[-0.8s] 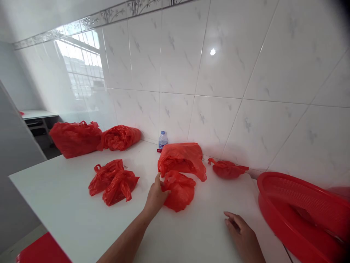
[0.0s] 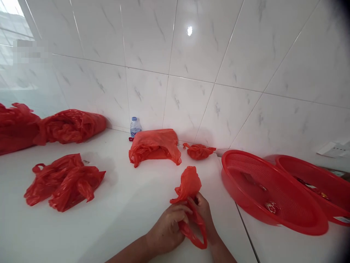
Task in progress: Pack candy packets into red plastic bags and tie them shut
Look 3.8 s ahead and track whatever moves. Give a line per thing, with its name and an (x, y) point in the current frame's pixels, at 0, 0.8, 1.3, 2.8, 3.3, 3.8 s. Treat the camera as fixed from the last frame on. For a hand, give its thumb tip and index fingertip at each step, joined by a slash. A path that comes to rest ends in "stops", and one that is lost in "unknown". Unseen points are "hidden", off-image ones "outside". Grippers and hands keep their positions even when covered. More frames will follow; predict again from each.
small red plastic bag: (189, 197) (188, 191) (188, 207) (196, 204) (184, 197) (186, 204)
left hand: (185, 231)/(188, 232) (163, 193)/(165, 190) (170, 202)/(182, 192) (175, 204)/(175, 216) (192, 235)/(203, 236) (166, 210)/(178, 191)
right hand: (189, 195)/(187, 198) (210, 186)/(202, 186) (207, 187)/(196, 192) unknown

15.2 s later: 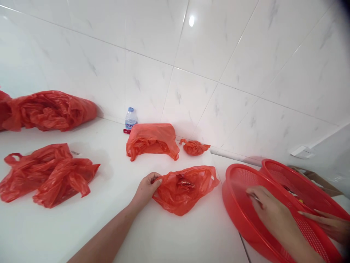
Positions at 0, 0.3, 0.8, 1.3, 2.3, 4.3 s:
small red plastic bag: (184, 190) (181, 191) (184, 191) (183, 191) (183, 193) (183, 209)
red and white candy packet: (255, 198) (189, 187) (178, 194) (175, 191) (175, 189) hidden
left hand: (162, 179)/(162, 181) (163, 180)/(162, 182) (163, 178)/(162, 180) (163, 178)/(159, 168) (163, 184)/(150, 168) (179, 204)/(181, 188)
right hand: (248, 196)/(242, 192) (195, 188)/(186, 186) (188, 194)/(184, 195) (176, 200)/(177, 188) (209, 191)/(207, 182) (194, 198)/(191, 187)

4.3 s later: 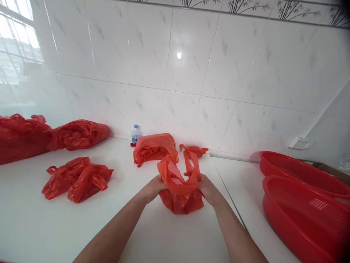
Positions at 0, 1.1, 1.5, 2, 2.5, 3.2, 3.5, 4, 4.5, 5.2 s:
small red plastic bag: (181, 191) (175, 184) (176, 189) (174, 191) (175, 194) (176, 196) (175, 197) (177, 196) (180, 191) (186, 187)
left hand: (176, 186)/(178, 176) (165, 170)/(171, 171) (168, 172)/(169, 174) (169, 173)/(169, 176) (177, 181)/(176, 176) (170, 175)/(172, 177) (171, 178)/(170, 180) (172, 182)/(173, 183) (173, 180)/(173, 183) (177, 185)/(176, 179)
right hand: (188, 181)/(187, 176) (187, 169)/(190, 179) (188, 169)/(189, 175) (182, 171)/(178, 175) (177, 174)/(175, 178) (186, 168)/(174, 174) (178, 175)/(177, 180) (180, 181)/(177, 178) (187, 172)/(184, 171) (196, 175)/(193, 173)

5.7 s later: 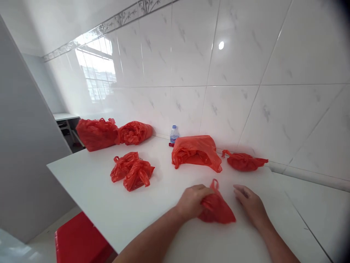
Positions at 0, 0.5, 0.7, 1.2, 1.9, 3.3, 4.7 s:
small red plastic bag: (217, 207) (151, 166) (147, 166) stops
red bag stuffed with spare bags: (196, 152) (196, 152) (196, 152) (196, 152) (197, 147) (198, 151) (190, 147)
left hand: (204, 202)/(215, 195) (161, 180)/(162, 170) (163, 177)/(159, 171) (188, 175)/(191, 169) (190, 155)/(193, 146) (198, 160)/(209, 153) (199, 164)/(204, 158)
right hand: (235, 190)/(233, 186) (233, 192)/(227, 190) (232, 192)/(227, 190) (196, 178)/(195, 167) (200, 161)/(198, 158) (208, 162)/(205, 160) (204, 158)/(202, 156)

